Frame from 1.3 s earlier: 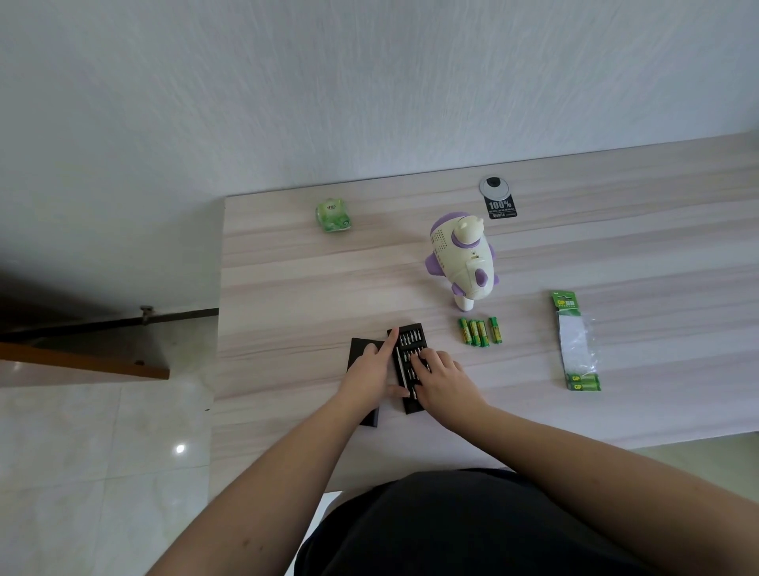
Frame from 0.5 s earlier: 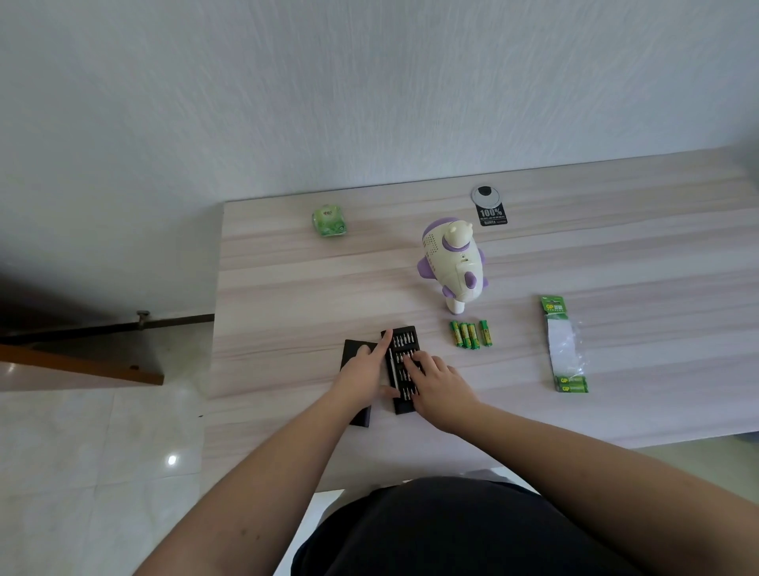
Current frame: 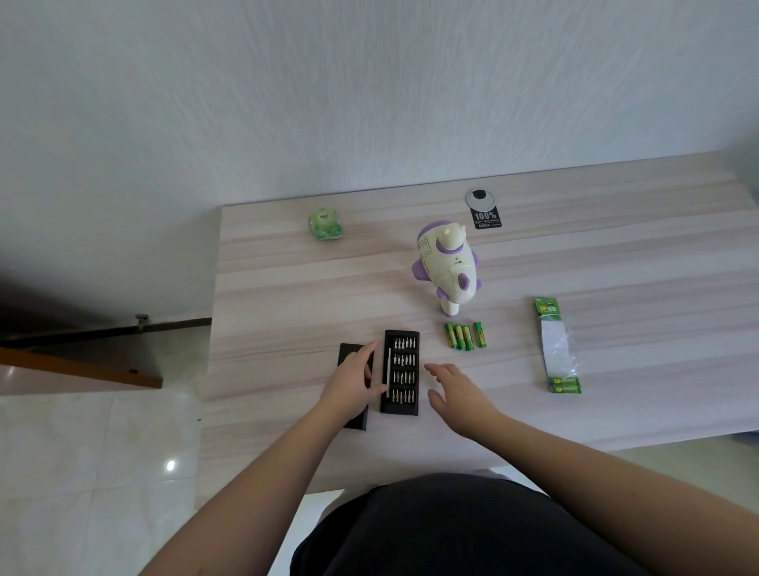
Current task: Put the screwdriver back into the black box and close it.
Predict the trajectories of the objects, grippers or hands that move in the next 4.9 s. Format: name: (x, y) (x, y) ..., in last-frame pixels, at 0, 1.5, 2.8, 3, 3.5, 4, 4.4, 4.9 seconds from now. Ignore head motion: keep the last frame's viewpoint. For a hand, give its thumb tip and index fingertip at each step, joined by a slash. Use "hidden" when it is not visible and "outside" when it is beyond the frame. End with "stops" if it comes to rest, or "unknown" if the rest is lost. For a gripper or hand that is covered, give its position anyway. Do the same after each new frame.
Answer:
black screwdriver bit tray: (401, 373) (404, 387) (428, 383) (446, 376) (525, 344) (547, 335) (549, 329) (550, 304)
black box sleeve: (353, 382) (351, 364) (350, 370) (360, 368) (448, 357) (486, 351) (488, 338) (495, 314)
left hand: (387, 384)/(375, 337) (380, 389)/(375, 361) (365, 384)/(340, 340) (366, 384)/(335, 346) (423, 378)/(423, 324) (448, 374)/(454, 321) (452, 363)/(457, 309) (453, 348)/(462, 287)
right hand: (429, 387)/(425, 359) (416, 363)/(435, 358) (447, 365)/(449, 365) (469, 357)/(469, 357) (555, 326)/(546, 328) (575, 314)/(563, 317) (580, 307)/(566, 310) (583, 285)/(568, 288)

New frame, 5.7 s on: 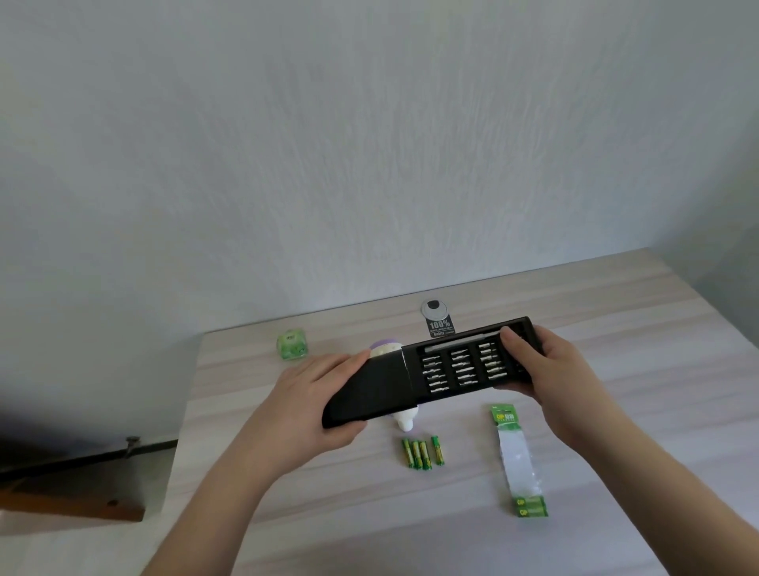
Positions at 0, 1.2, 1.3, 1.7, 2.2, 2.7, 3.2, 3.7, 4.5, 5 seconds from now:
black screwdriver bit tray: (473, 360) (470, 361) (469, 362) (468, 368) (460, 387) (447, 391) (442, 384) (445, 396) hidden hidden
black box sleeve: (363, 390) (356, 395) (357, 395) (359, 400) (374, 413) (346, 407) (351, 403) (366, 409) (399, 410) (391, 437)
left hand: (362, 420)/(367, 350) (361, 417)/(365, 343) (360, 417)/(368, 345) (364, 421)/(377, 350) (376, 428)/(390, 359) (291, 363)/(330, 365) (305, 365)/(346, 371) (312, 372)/(359, 378) (376, 410)/(382, 396) (376, 430)/(375, 412)
right hand: (505, 332)/(490, 335) (507, 336)/(492, 339) (506, 337)/(493, 340) (502, 342)/(487, 344) (491, 352)/(468, 362) (487, 359)/(457, 369) (472, 347)/(439, 364) (459, 359)/(421, 379) (432, 392)/(438, 374) (429, 409)/(429, 387)

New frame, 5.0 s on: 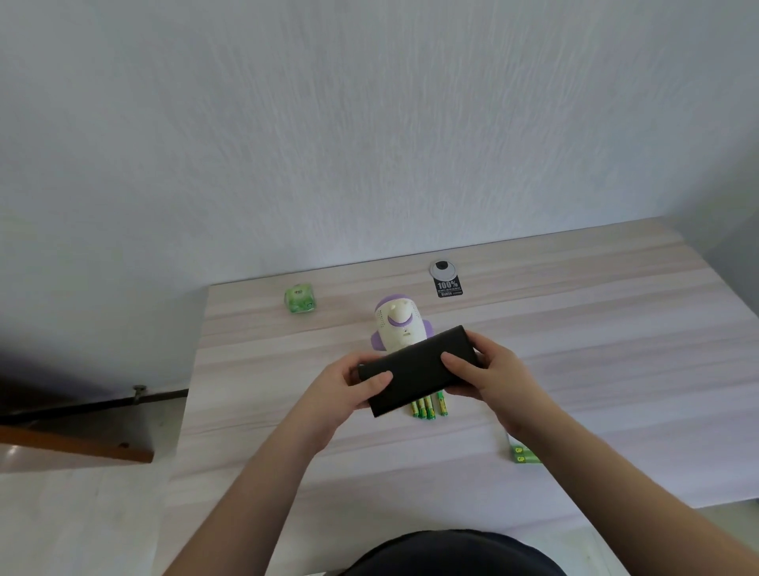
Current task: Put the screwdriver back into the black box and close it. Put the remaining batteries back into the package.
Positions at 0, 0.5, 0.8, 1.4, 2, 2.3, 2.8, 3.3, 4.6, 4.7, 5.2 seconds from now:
black box sleeve: (419, 371) (369, 436) (332, 435) (340, 444) (359, 438) stops
green and clear battery package: (521, 449) (521, 449) (521, 449) (521, 449) (515, 410) (519, 390) (539, 275) (540, 245) (376, 344) (369, 352) (392, 352)
left hand: (391, 374)/(389, 359) (358, 447)/(359, 435) (337, 446)/(330, 440) (356, 453)/(340, 455) (364, 435)/(344, 439) (442, 418)/(438, 424) (508, 323)/(518, 305) (462, 279)/(471, 249) (353, 335)/(370, 320) (348, 339)/(366, 330) (370, 343)/(385, 335)
right hand: (443, 357)/(444, 337) (422, 392)/(423, 397) (442, 423)/(444, 427) (480, 440)/(509, 418) (507, 440)/(543, 408) (508, 427)/(531, 391) (508, 332)/(525, 291) (542, 287)/(511, 270) (355, 396)/(367, 391) (349, 401)/(362, 395) (386, 380)/(380, 388)

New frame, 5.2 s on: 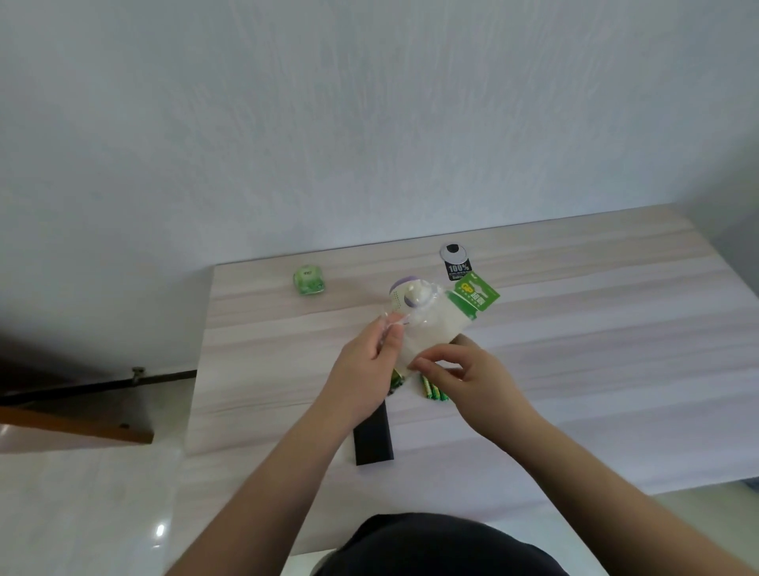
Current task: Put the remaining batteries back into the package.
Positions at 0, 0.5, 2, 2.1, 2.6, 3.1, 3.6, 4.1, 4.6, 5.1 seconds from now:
green and clear battery package: (432, 329) (421, 334) (430, 299) (429, 292) (423, 296) (439, 297) (449, 292) (451, 299) (457, 304) (463, 306)
green AA battery: (454, 383) (454, 383) (491, 324) (496, 320) (487, 316) (471, 306) (444, 322) (442, 329) (448, 334) (453, 334)
left hand: (400, 321)/(413, 314) (397, 333)/(402, 324) (434, 341)/(422, 300) (436, 339)/(419, 299) (451, 348)/(415, 302) (451, 359)/(421, 300) (450, 361)/(426, 313) (452, 368)/(435, 322) (459, 376)/(446, 327) (458, 377)/(446, 327)
right hand: (415, 359)/(409, 367) (470, 356)/(464, 359) (491, 333)/(485, 320) (494, 330)/(485, 318) (478, 324)/(485, 314) (465, 310)/(472, 303) (441, 328)/(450, 312) (448, 337)/(439, 315) (455, 344)/(446, 320) (453, 342)/(457, 327)

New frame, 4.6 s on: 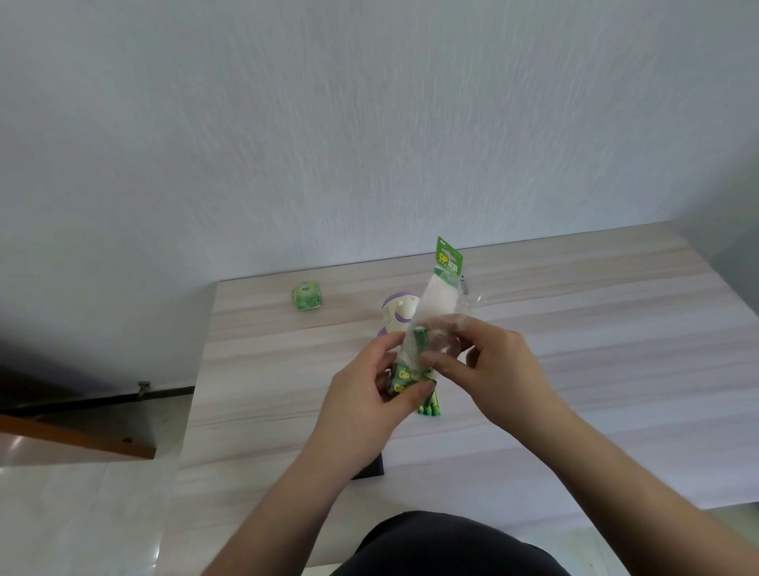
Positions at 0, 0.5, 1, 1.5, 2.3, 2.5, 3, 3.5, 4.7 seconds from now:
green and clear battery package: (429, 316) (435, 317) (441, 316) (438, 317) (422, 315) (423, 314) (403, 321) (389, 332) (412, 313)
green AA battery: (421, 344) (425, 345) (433, 340) (427, 347) (404, 356) (404, 357) (397, 363) (386, 371) (405, 359)
green AA battery: (435, 404) (435, 404) (435, 404) (435, 404) (435, 404) (435, 404) (435, 404) (435, 404) (467, 342)
left hand: (432, 386)/(418, 338) (431, 387)/(419, 338) (434, 385)/(423, 337) (432, 385)/(420, 337) (419, 376)/(401, 329) (416, 376)/(400, 329) (406, 380)/(396, 347) (394, 389)/(384, 354) (413, 379)/(403, 340)
right hand: (428, 354)/(420, 332) (426, 352)/(429, 338) (435, 350)/(439, 336) (428, 357)/(433, 336) (422, 358)/(408, 358) (431, 358)/(414, 354) (474, 363)/(458, 359) (440, 398)/(446, 400) (465, 355)/(469, 345)

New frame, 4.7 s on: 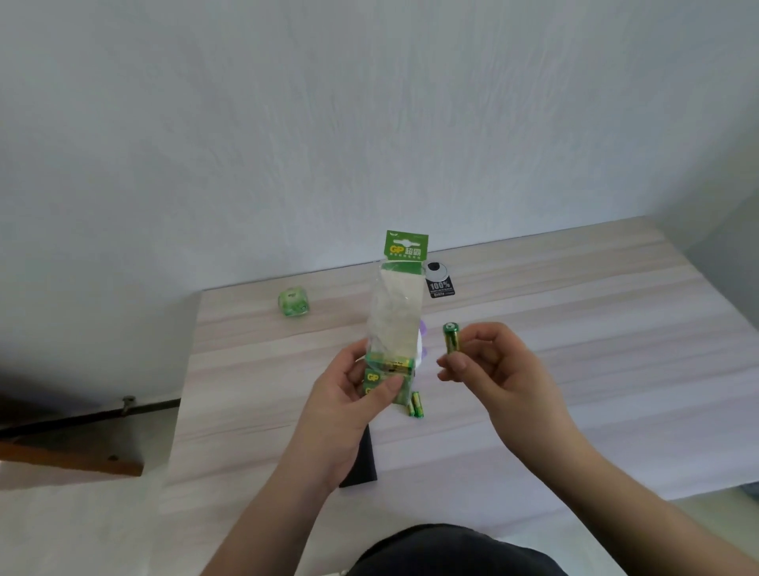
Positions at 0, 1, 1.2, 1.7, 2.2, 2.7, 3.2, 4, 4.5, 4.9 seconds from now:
green and clear battery package: (396, 317) (376, 287) (369, 286) (371, 284) (377, 296) (387, 303) (400, 297) (371, 307) (346, 327) (345, 328)
green AA battery: (391, 363) (371, 343) (368, 338) (369, 340) (376, 343) (383, 351) (394, 347) (378, 353) (353, 373) (351, 372)
green AA battery: (452, 343) (360, 309) (354, 304) (363, 298) (368, 330) (379, 337) (398, 331) (379, 337) (353, 357) (351, 356)
green AA battery: (419, 404) (419, 404) (419, 404) (419, 404) (419, 404) (419, 404) (419, 404) (419, 404) (419, 404) (434, 401)
left hand: (399, 384)/(388, 344) (363, 354)/(364, 317) (334, 336)/(359, 313) (338, 326)/(361, 310) (341, 324)/(371, 316) (358, 323)/(378, 325) (378, 323)/(390, 328) (359, 336)/(373, 335) (333, 356)/(350, 357) (332, 354)/(347, 356)
right hand: (450, 357)/(453, 347) (379, 313)/(375, 275) (374, 298)/(369, 281) (372, 304)/(364, 294) (387, 314)/(370, 305) (394, 319)/(379, 300) (412, 318)/(400, 301) (448, 351)/(432, 355) (421, 396)/(426, 395) (433, 402)/(439, 401)

